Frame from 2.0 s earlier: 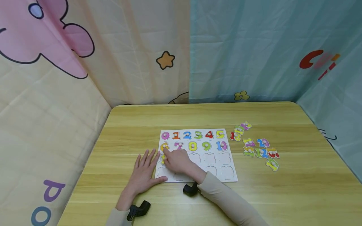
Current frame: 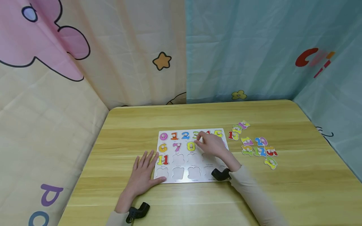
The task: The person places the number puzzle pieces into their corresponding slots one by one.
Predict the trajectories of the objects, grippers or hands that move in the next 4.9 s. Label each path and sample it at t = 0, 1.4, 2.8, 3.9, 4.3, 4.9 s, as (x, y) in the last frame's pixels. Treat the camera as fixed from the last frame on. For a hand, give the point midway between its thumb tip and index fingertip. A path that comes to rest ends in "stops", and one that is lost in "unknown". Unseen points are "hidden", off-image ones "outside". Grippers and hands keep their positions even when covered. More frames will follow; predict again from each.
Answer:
green and blue number 12 piece: (259, 151) (260, 151) (183, 158) (178, 159) stops
right hand: (195, 143) (259, 151) (182, 161) (176, 161) (177, 160) (208, 139)

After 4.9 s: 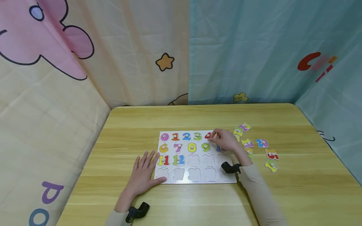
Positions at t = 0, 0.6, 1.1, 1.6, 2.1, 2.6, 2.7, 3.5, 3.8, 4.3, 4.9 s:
yellow and green number 13 piece: (238, 132) (238, 132) (239, 133) (239, 135) (225, 138) (195, 160) stops
right hand: (209, 140) (236, 131) (240, 133) (242, 135) (224, 139) (196, 160) (195, 161) (192, 161) (193, 161) (213, 138) (245, 124)

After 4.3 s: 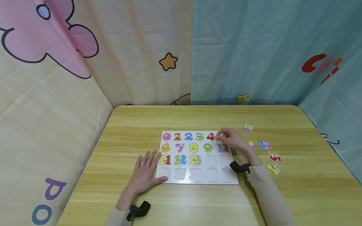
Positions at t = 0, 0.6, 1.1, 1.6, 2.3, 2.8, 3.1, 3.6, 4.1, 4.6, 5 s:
pink and yellow number 14 piece: (248, 129) (247, 128) (247, 131) (232, 133) (210, 158) stops
orange and red number 15 piece: (274, 157) (274, 157) (274, 157) (274, 157) (274, 157) (274, 157) (274, 157) (273, 156) (272, 155) (272, 154) (246, 152)
right hand: (215, 139) (248, 126) (248, 130) (233, 133) (209, 161) (209, 161) (211, 162) (259, 148) (275, 157) (275, 156) (248, 156)

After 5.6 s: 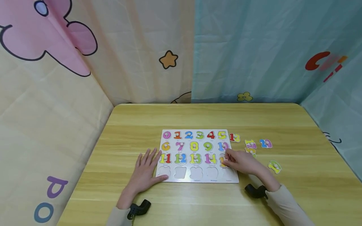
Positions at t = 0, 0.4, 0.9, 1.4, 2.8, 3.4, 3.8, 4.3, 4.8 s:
green and orange number 16 piece: (251, 152) (251, 152) (251, 152) (251, 152) (250, 153) (243, 156) (192, 169) (167, 170) (165, 171)
right hand: (225, 164) (225, 161) (225, 160) (224, 160) (251, 155) (241, 158) (192, 171) (166, 174) (164, 173)

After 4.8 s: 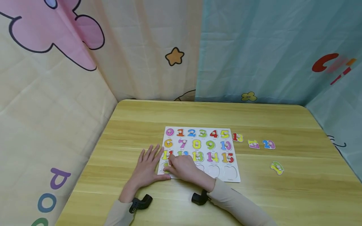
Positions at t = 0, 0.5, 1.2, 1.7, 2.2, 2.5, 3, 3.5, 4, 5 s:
yellow and pink number 17 piece: (253, 144) (253, 144) (253, 144) (253, 144) (252, 143) (252, 143) (247, 141) (202, 162) (183, 169) (182, 169)
right hand: (166, 169) (163, 171) (164, 172) (196, 151) (252, 140) (255, 146) (248, 144) (202, 163) (183, 170) (181, 170)

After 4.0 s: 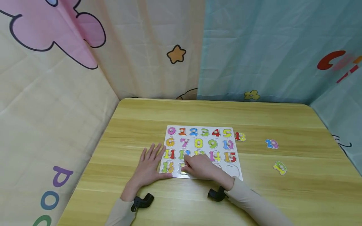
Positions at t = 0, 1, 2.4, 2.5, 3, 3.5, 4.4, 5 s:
red and yellow number 18 piece: (240, 136) (240, 136) (240, 136) (239, 135) (202, 167) (199, 169) stops
right hand: (184, 170) (182, 169) (241, 136) (238, 137) (202, 168) (198, 172) (201, 170) (260, 140)

